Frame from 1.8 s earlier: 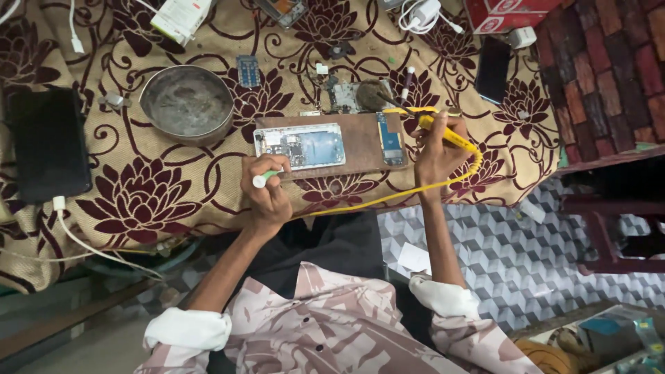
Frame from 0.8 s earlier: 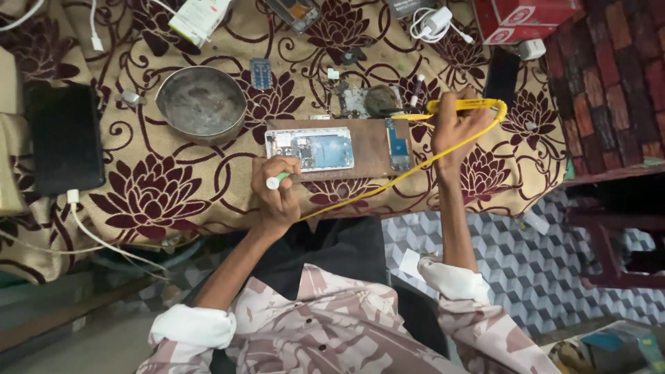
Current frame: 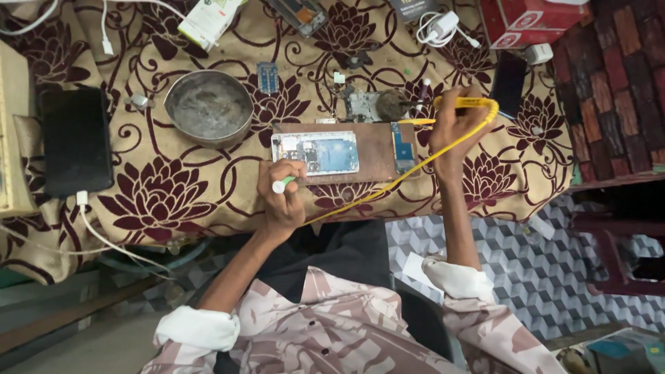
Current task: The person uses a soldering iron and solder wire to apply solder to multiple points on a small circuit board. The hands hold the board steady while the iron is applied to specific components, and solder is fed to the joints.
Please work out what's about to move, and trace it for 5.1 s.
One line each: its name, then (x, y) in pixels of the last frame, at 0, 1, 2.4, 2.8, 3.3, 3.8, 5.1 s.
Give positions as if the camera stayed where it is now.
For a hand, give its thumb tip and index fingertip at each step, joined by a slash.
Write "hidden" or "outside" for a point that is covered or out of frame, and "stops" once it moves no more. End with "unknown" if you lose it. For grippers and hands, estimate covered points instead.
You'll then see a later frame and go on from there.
yellow soldering iron: (443, 102) (441, 128) (393, 168) stops
right hand: (452, 94)/(456, 97) (465, 129)/(441, 127) (411, 166)/(402, 164) stops

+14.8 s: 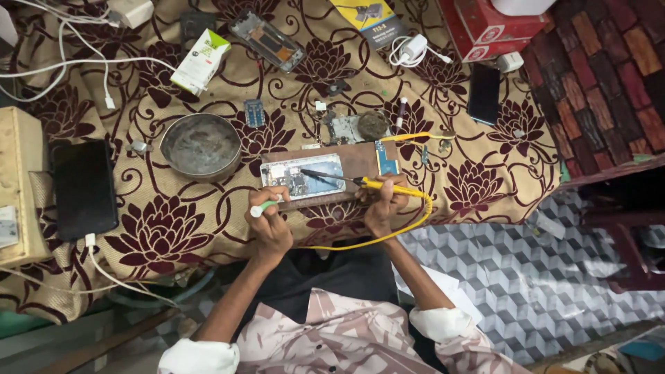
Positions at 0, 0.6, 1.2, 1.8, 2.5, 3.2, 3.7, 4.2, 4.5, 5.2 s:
yellow soldering iron: (374, 184) (372, 186) (394, 172) (421, 130) (417, 119) (407, 104) (406, 109) (407, 109) (407, 103) (403, 110)
right hand: (389, 184)/(382, 183) (387, 184)/(382, 185) (411, 167)/(401, 168) (431, 119)/(426, 131) (427, 106)/(423, 114) (410, 96)/(411, 107) (409, 93)/(411, 106) (406, 95)/(411, 98) (404, 92)/(410, 96) (409, 96)/(409, 110)

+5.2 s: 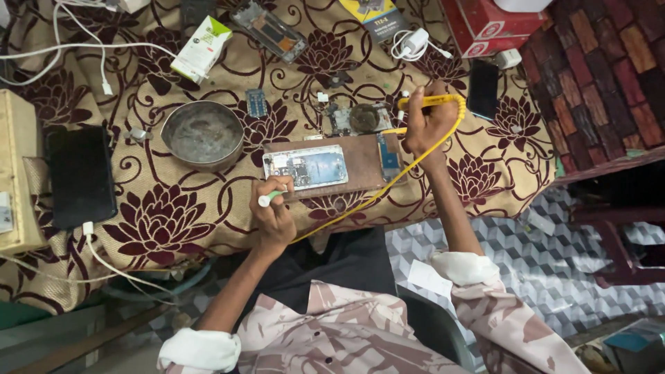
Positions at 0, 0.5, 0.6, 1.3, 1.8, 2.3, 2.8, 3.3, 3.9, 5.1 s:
yellow soldering iron: (410, 103) (410, 105) (410, 102) (425, 101) (392, 165) (379, 178) (378, 178) (378, 179) (376, 179) (345, 146)
right hand: (418, 88)/(416, 102) (410, 90)/(416, 106) (410, 88)/(413, 102) (439, 85)/(433, 96) (413, 155)/(393, 157) (398, 173)/(389, 172) (399, 175)/(389, 174) (397, 176)/(388, 175) (392, 178)/(385, 179) (348, 138)/(348, 136)

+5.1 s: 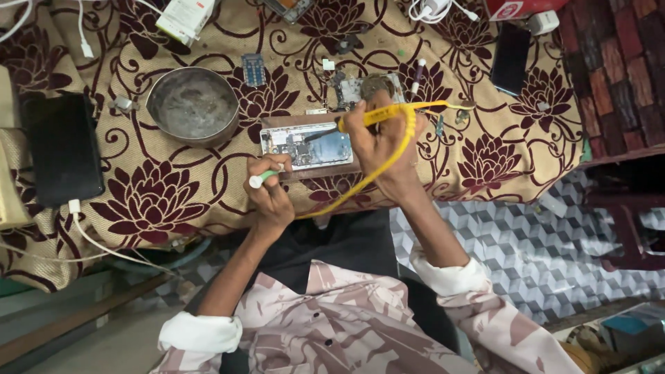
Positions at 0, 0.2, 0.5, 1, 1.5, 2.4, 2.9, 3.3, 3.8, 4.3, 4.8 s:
yellow soldering iron: (351, 122) (352, 116) (347, 127) (389, 155) (393, 162) (387, 157) stops
right hand: (356, 112)/(356, 110) (352, 95)/(362, 110) (344, 114)/(355, 133) (407, 152)/(401, 150) (409, 173)/(402, 154) (411, 157)/(398, 155) (408, 151)/(394, 153) (408, 157)/(395, 154) (410, 156)/(397, 157) (412, 152)/(397, 152) (410, 153)/(395, 152)

